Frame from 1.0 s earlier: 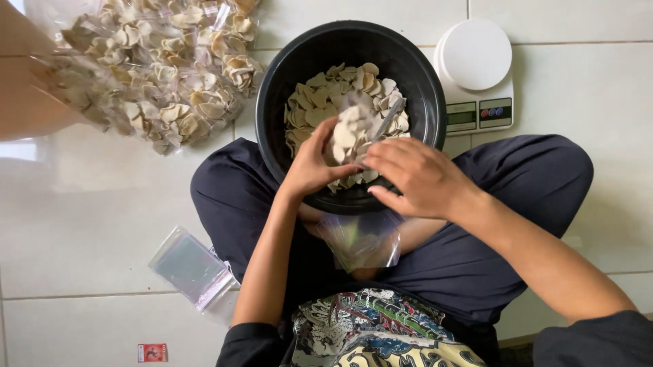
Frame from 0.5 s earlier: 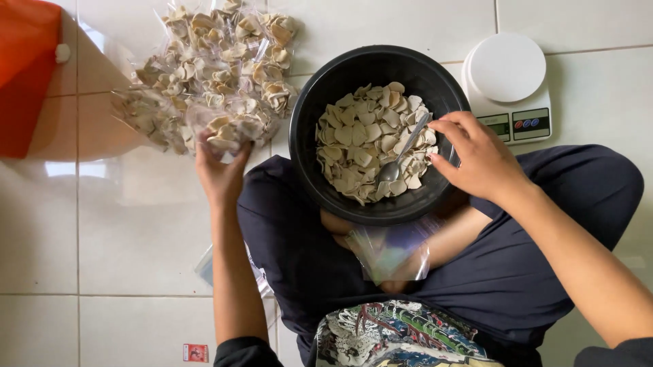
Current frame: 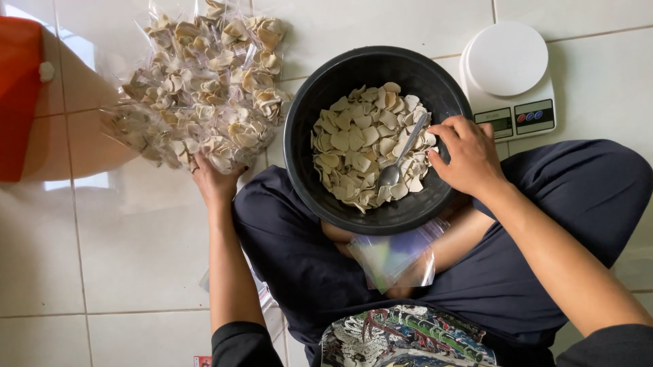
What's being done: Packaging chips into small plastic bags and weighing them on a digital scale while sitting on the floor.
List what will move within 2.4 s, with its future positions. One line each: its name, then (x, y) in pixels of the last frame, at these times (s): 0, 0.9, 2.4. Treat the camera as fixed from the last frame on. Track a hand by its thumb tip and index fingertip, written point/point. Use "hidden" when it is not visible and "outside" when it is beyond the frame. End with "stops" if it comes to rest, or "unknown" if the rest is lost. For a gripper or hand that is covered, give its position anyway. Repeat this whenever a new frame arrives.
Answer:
empty clear plastic bag: (396, 257) (396, 257) (379, 246)
left hand: (247, 170)/(208, 152) (217, 164)/(185, 153) (352, 168)/(361, 156)
right hand: (429, 153)/(430, 132) (392, 231)/(402, 238) (385, 226)/(386, 224)

